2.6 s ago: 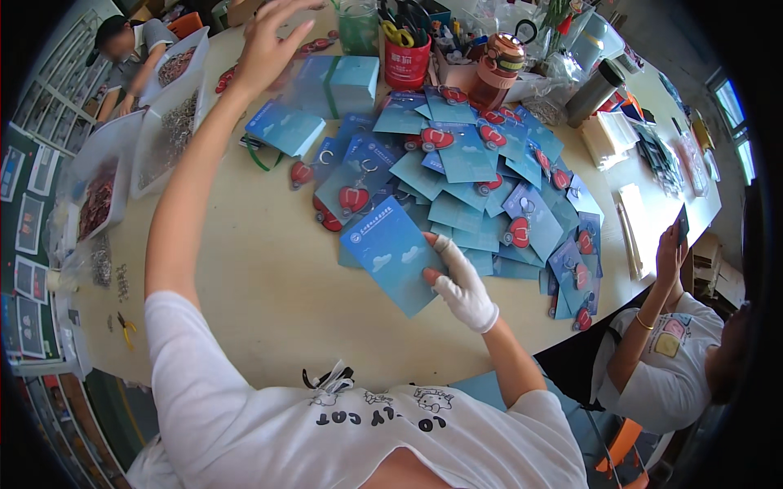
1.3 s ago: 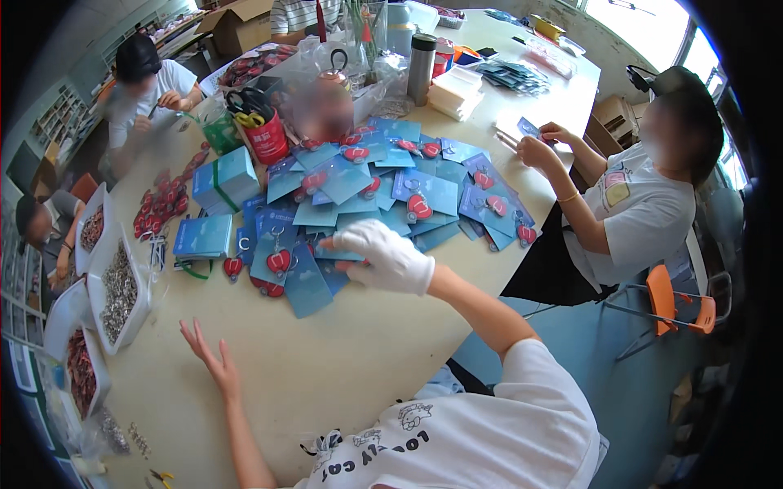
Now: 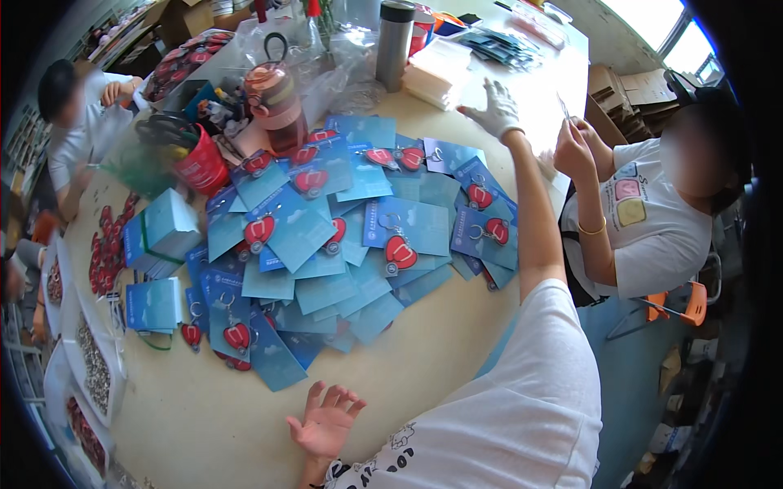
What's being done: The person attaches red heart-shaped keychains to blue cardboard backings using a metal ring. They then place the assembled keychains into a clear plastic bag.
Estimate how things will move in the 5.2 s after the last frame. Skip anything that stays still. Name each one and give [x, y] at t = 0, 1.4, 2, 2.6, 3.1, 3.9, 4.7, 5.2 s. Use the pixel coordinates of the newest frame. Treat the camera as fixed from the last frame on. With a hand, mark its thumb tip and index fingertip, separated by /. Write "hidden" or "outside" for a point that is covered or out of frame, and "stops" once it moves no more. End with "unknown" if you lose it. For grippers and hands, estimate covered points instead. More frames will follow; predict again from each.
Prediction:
stack of clear plastic bags: hidden [516, 145] [514, 134] [513, 125] [497, 137] [262, 472] [249, 429] [265, 456]
left hand: [282, 418]/[319, 380] [287, 413]/[319, 372] [288, 412]/[321, 371] [290, 410]/[323, 369] [365, 422]/[337, 372] [279, 449]/[238, 436] [255, 445]/[206, 424] [266, 469]/[222, 448]
right hand: [463, 106]/[489, 78] [517, 142]/[534, 124] [516, 144]/[526, 125] [520, 140]/[526, 119] [519, 158]/[509, 121] [290, 440]/[228, 450] [294, 384]/[269, 346] [301, 421]/[263, 390]

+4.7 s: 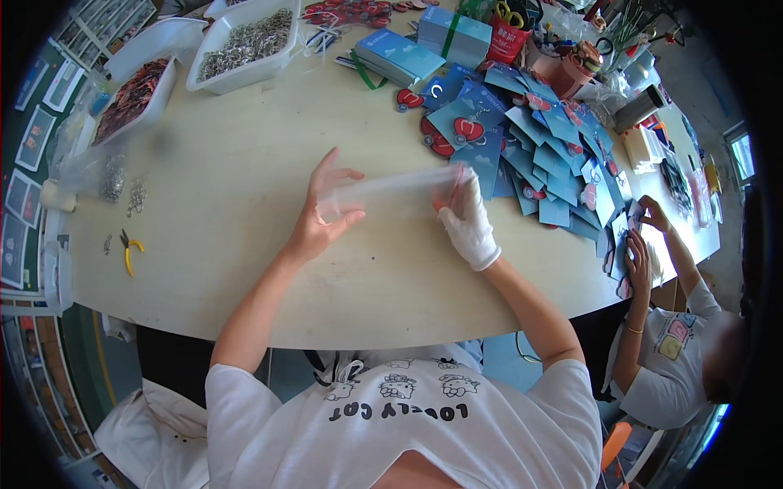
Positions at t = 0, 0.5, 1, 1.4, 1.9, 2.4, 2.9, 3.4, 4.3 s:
stack of clear plastic bags: [391, 193] [368, 232] stops
clear plastic bag: hidden hidden hidden [384, 215] [367, 201] [355, 143] [405, 144] [411, 157] [414, 141]
blue card with red heart keychain: [460, 125] [460, 125] [460, 125] [460, 125] [460, 125] [460, 125] [454, 99] [441, 97] [429, 120]
left hand: [363, 218]/[341, 158] [337, 250]/[320, 193] [326, 251]/[317, 195] [381, 218]/[371, 198] [360, 198]/[358, 195] [345, 143]/[338, 144] [406, 150]/[400, 143] [428, 158]/[422, 153] [413, 134]/[409, 133]
right hand: [439, 211]/[460, 165] [427, 237]/[426, 185] [419, 222]/[426, 188] [417, 226]/[425, 190] [429, 202]/[428, 187] [490, 120]/[509, 104] [492, 107]/[493, 94] [459, 98]/[451, 88] [469, 129]/[460, 131]

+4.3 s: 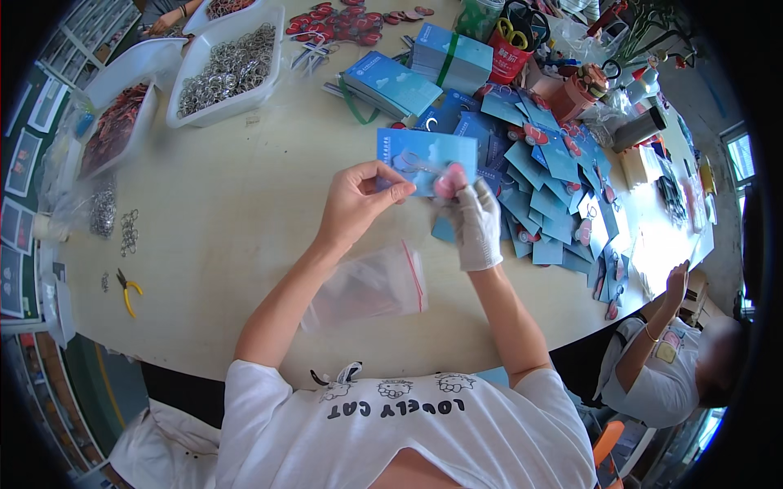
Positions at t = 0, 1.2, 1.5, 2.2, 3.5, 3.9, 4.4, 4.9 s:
clear plastic bag: [410, 196] [410, 226] [400, 236] [394, 250] [414, 233] [414, 234] [400, 250] [386, 251]
blue card with red heart keychain: [426, 164] [422, 211] [411, 225] [399, 244] [424, 226] [423, 227] [406, 245] [384, 251]
left hand: [409, 189]/[405, 187] [420, 220]/[419, 199] [410, 232]/[415, 210] [397, 244]/[402, 228] [391, 247]/[401, 218] [399, 241]/[403, 215] [409, 232]/[407, 216] [422, 218]/[418, 204]
right hand: [467, 176]/[457, 174] [468, 197]/[463, 172] [466, 212]/[455, 185] [468, 269]/[464, 245] [472, 209]/[475, 198] [468, 206]/[470, 185] [452, 217]/[450, 198] [441, 238]/[433, 225]

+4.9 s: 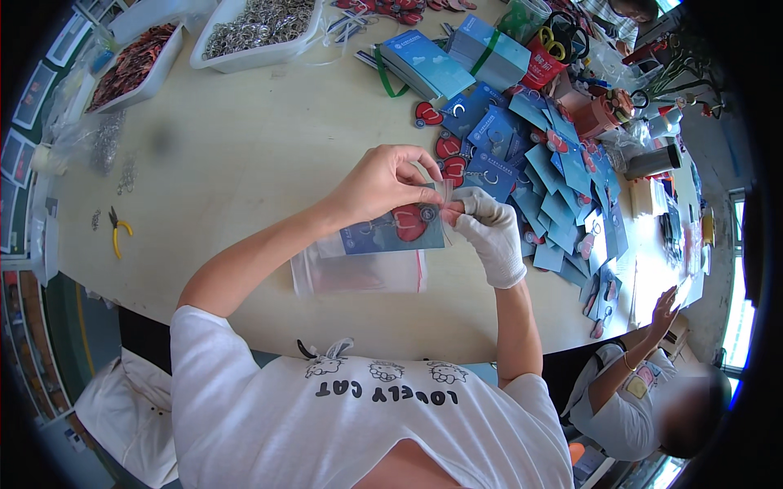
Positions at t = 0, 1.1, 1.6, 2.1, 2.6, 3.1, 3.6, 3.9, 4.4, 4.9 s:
clear plastic bag: [394, 222] [314, 152] [324, 149] stops
blue card with red heart keychain: [391, 222] [310, 153] [321, 150] stops
blue card with red heart keychain: [483, 182] [472, 201] [486, 157] [452, 142] [449, 139] [456, 174] [457, 185] [466, 171] [445, 189] [442, 214]
clear plastic bag: hidden hidden hidden hidden hidden [373, 233] [364, 218] [369, 228] [371, 221] [362, 238]
left hand: [435, 196]/[432, 181] [300, 146]/[300, 133] [470, 173]/[476, 160] [434, 131]/[445, 136] [415, 139]/[427, 131] [377, 240]/[371, 214] [363, 219]/[363, 198] [362, 217]/[359, 210] [367, 216]/[359, 211] [378, 223]/[363, 216]
right hand: [449, 219]/[444, 206] [491, 188]/[507, 157] [493, 175]/[498, 134] [444, 200]/[453, 165] [488, 170]/[483, 169] [486, 195]/[482, 193] [488, 202]/[484, 196] [495, 191]/[491, 184] [480, 199]/[475, 190] [483, 212]/[478, 202]

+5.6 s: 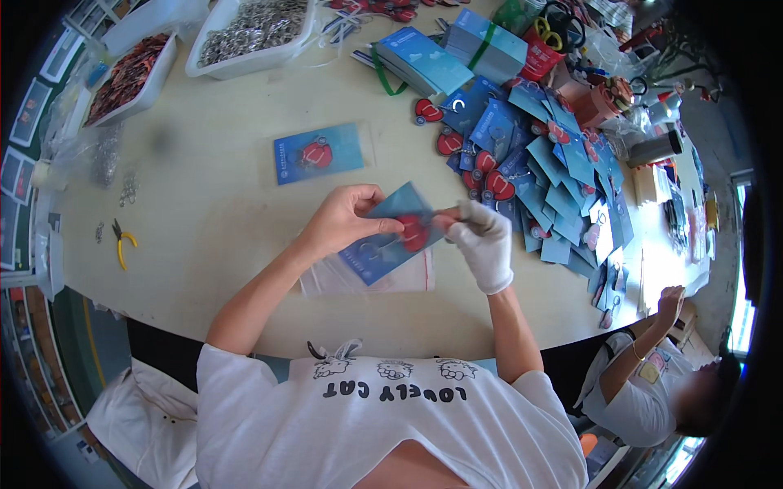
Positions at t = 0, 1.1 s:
blue card with red heart keychain: [390, 233] [282, 172]
clear plastic bag: [388, 236] [286, 172]
left hand: [401, 231]/[391, 220] [364, 148]/[362, 118]
right hand: [443, 231]/[439, 222] [510, 197]/[513, 189]

